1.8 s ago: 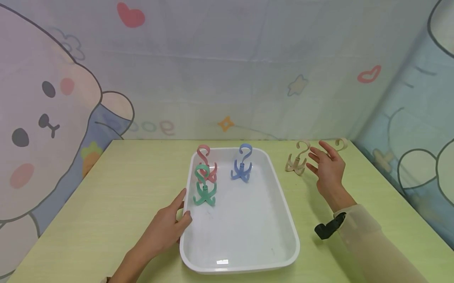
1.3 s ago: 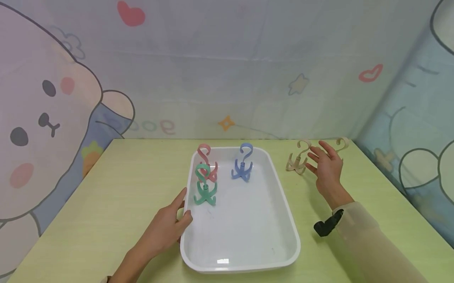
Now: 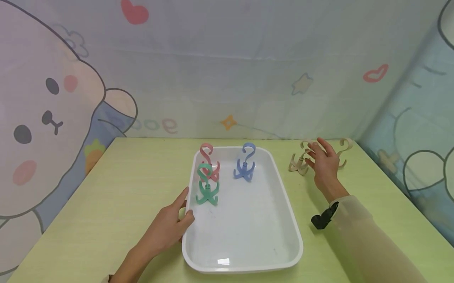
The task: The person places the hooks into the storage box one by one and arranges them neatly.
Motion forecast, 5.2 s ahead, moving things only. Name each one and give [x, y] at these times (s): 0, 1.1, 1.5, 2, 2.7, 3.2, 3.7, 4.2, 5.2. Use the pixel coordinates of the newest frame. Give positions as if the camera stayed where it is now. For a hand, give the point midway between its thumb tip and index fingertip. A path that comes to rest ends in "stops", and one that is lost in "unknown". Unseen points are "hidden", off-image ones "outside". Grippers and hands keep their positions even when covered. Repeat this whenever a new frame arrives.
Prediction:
beige plastic multi-prong hook: [300, 160] [298, 159] [298, 160] [296, 162] [295, 164] [298, 163] [298, 161] [297, 159] [290, 156]
right hand: [310, 140] [296, 140] [298, 140] [300, 141] [299, 141] [301, 139] [301, 136] [302, 133] [293, 127]

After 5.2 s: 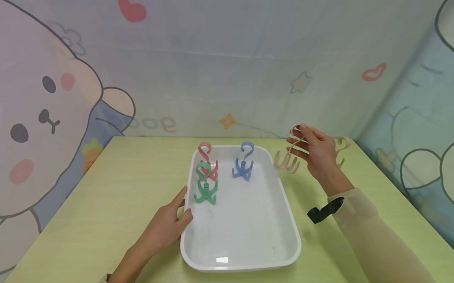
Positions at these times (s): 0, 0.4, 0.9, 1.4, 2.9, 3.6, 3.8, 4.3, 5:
beige plastic multi-prong hook: [288, 155] [285, 155] [281, 155] [272, 158] [255, 163] [250, 168] [249, 169] [245, 173] [245, 178]
right hand: [291, 126] [287, 126] [282, 126] [274, 128] [256, 133] [250, 138] [248, 139] [245, 143] [241, 150]

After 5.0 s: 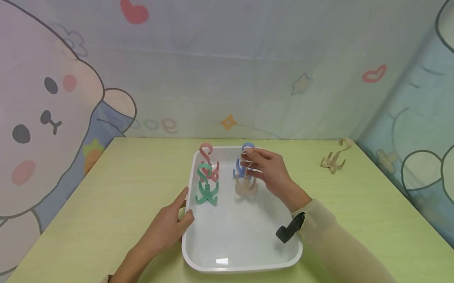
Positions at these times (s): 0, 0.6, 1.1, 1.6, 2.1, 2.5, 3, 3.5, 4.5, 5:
right hand: [242, 151] [240, 155] [240, 157] [241, 158] [242, 156] [247, 150] [253, 145] [261, 140] [283, 138] [290, 138]

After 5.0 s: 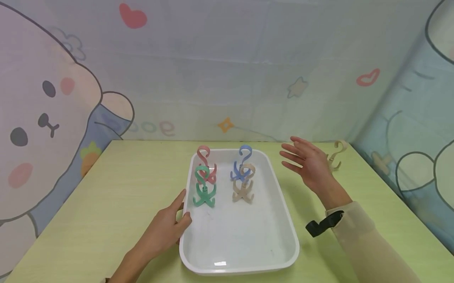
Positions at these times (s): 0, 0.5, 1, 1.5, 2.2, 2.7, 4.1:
right hand: [286, 140] [294, 141] [302, 141] [310, 141] [320, 143] [326, 144] [337, 147]

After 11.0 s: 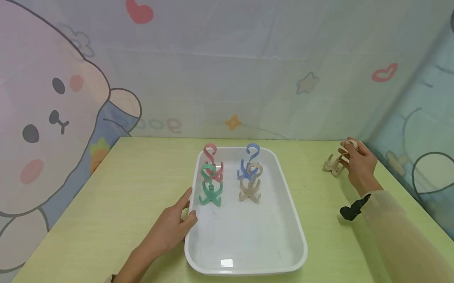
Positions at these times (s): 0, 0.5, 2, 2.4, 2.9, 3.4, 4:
beige plastic multi-prong hook: hidden [331, 160] [323, 156] [323, 156] [323, 156] [322, 155] [319, 153]

